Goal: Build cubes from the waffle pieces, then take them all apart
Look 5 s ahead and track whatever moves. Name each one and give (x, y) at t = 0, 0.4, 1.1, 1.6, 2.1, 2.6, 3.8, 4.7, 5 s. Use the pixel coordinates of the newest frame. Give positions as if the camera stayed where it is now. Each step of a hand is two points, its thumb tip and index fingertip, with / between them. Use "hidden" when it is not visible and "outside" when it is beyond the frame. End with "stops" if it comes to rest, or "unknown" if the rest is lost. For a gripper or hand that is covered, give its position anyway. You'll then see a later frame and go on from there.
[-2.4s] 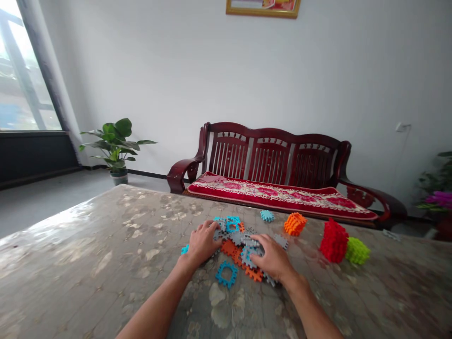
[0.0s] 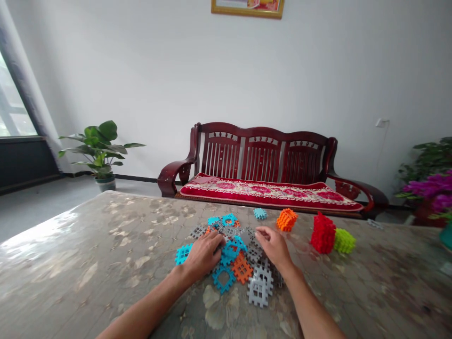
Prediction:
orange waffle piece stack: (286, 220) (286, 220) (287, 219) (285, 220) (234, 237) (233, 239) (227, 240) (236, 240) (233, 240)
pile of grey, blue and orange waffle pieces: (234, 251) (230, 257) (230, 257) (230, 257) (230, 257) (230, 257) (230, 257) (227, 260) (228, 260)
left hand: (216, 250)/(224, 248) (193, 227)/(196, 223) (180, 233)/(183, 230) (180, 232)/(183, 229) (208, 238)/(208, 221) (219, 246)/(224, 234) (199, 229)/(194, 222) (213, 236)/(217, 233) (196, 268)/(206, 234)
right hand: (259, 234)/(256, 231) (281, 229)/(303, 219) (279, 225)/(301, 218) (279, 228)/(291, 219) (251, 237)/(248, 220) (243, 245)/(237, 227) (239, 244)/(239, 229) (247, 227)/(244, 224) (242, 241)/(247, 221)

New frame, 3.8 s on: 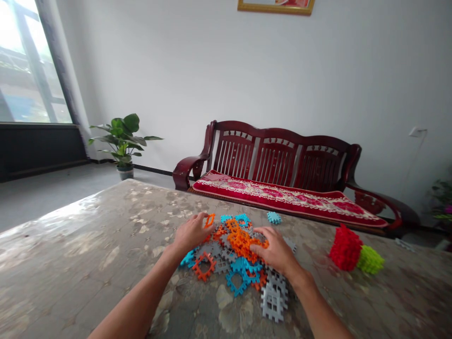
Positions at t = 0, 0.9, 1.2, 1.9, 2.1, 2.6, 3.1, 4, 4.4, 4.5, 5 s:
orange waffle piece stack: (240, 241) (249, 242) (246, 241) (241, 238) (238, 236) (242, 236) (242, 244) (246, 239) stops
pile of grey, blue and orange waffle pieces: (239, 264) (241, 261) (241, 262) (241, 261) (242, 260) (242, 264) (243, 263) (243, 264) (246, 258) (246, 259) (245, 255)
left hand: (213, 226)/(208, 218) (228, 235)/(231, 232) (209, 264)/(219, 231) (208, 251)/(216, 241) (215, 246)/(220, 235) (226, 230)/(228, 226) (221, 264)/(230, 237) (241, 248)/(243, 233) outside/(269, 280) (259, 331)/(270, 280) (264, 299)/(261, 281)
right hand: (254, 247)/(253, 231) (263, 230)/(259, 227) (256, 244)/(261, 224) (257, 248)/(251, 235) (262, 241)/(256, 229) (253, 247)/(255, 220) (256, 257)/(254, 232) (268, 234)/(267, 226) (275, 236)/(277, 230) (274, 237)/(276, 232) (272, 244)/(269, 239)

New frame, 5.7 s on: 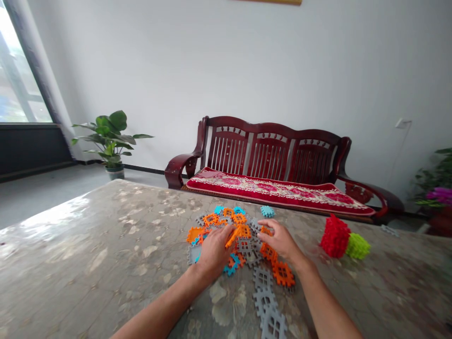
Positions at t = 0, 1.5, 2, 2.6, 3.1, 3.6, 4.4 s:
red waffle piece stack: (335, 237) (335, 237) (335, 237) (336, 235) (336, 234) (335, 232) (319, 233)
left hand: (234, 239)/(236, 236) (202, 227)/(204, 229) (202, 224)/(201, 234) stops
right hand: (261, 234)/(257, 224) (267, 269)/(257, 266) (283, 238)/(280, 229) (330, 240)/(354, 245) (319, 242)/(343, 239) (320, 240)/(342, 239) (309, 245)/(316, 235)

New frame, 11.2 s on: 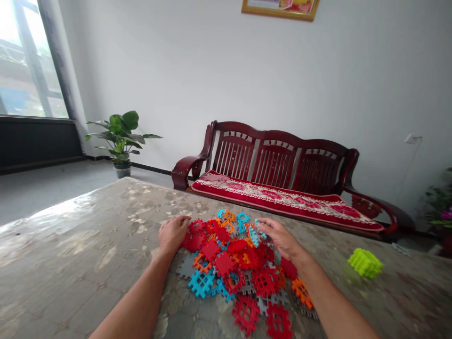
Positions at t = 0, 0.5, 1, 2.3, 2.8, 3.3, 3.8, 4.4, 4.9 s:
lime green waffle piece stack: (365, 263) (365, 263) (365, 263) (356, 258) (305, 246) (237, 237) (245, 237) (248, 237) (243, 242)
left hand: (187, 220)/(190, 219) (187, 220)/(190, 220) (187, 220)/(190, 220) (188, 220)/(190, 221) (187, 220)/(190, 218) (212, 223)/(217, 222) (223, 237)/(235, 231) (208, 212)/(210, 210) (201, 214)/(205, 213)
right hand: (258, 226)/(255, 223) (256, 219)/(250, 219) (286, 234)/(281, 233) (345, 259)/(357, 249) (296, 250)/(301, 234) (251, 245)/(235, 219) (254, 237)/(251, 222) (250, 224)/(251, 220) (264, 241)/(258, 222)

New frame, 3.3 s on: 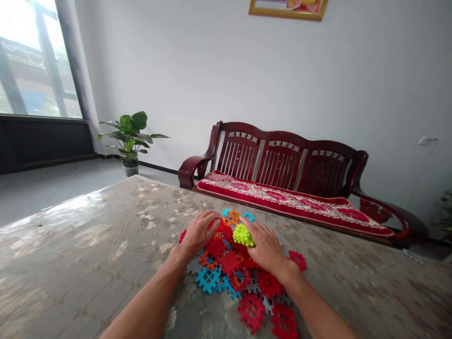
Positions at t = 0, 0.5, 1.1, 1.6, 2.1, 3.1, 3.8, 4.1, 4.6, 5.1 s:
red waffle piece stack: (243, 264) (243, 264) (243, 264) (243, 264) (243, 264) (243, 264) (243, 264) (243, 264) (243, 264) (254, 294)
lime green waffle piece stack: (244, 235) (251, 236) (254, 236) (249, 240) (249, 245) (249, 245) (249, 245) (249, 245) (249, 245) (246, 249)
left hand: (219, 221)/(223, 221) (229, 236)/(241, 230) (214, 211)/(216, 209) (208, 212)/(211, 211) (220, 217)/(220, 214) (234, 223)/(234, 213) (242, 223)/(248, 219) (240, 221)/(247, 216) (217, 235)/(228, 225) (225, 295)/(242, 251)
right hand: (257, 245)/(241, 218) (260, 237)/(257, 222) (256, 224)/(257, 220) (270, 241)/(264, 222) (281, 260)/(277, 236) (275, 258)/(268, 236) (280, 245)/(275, 234) (285, 241)/(280, 232) (261, 280)/(261, 236) (264, 285)/(252, 243)

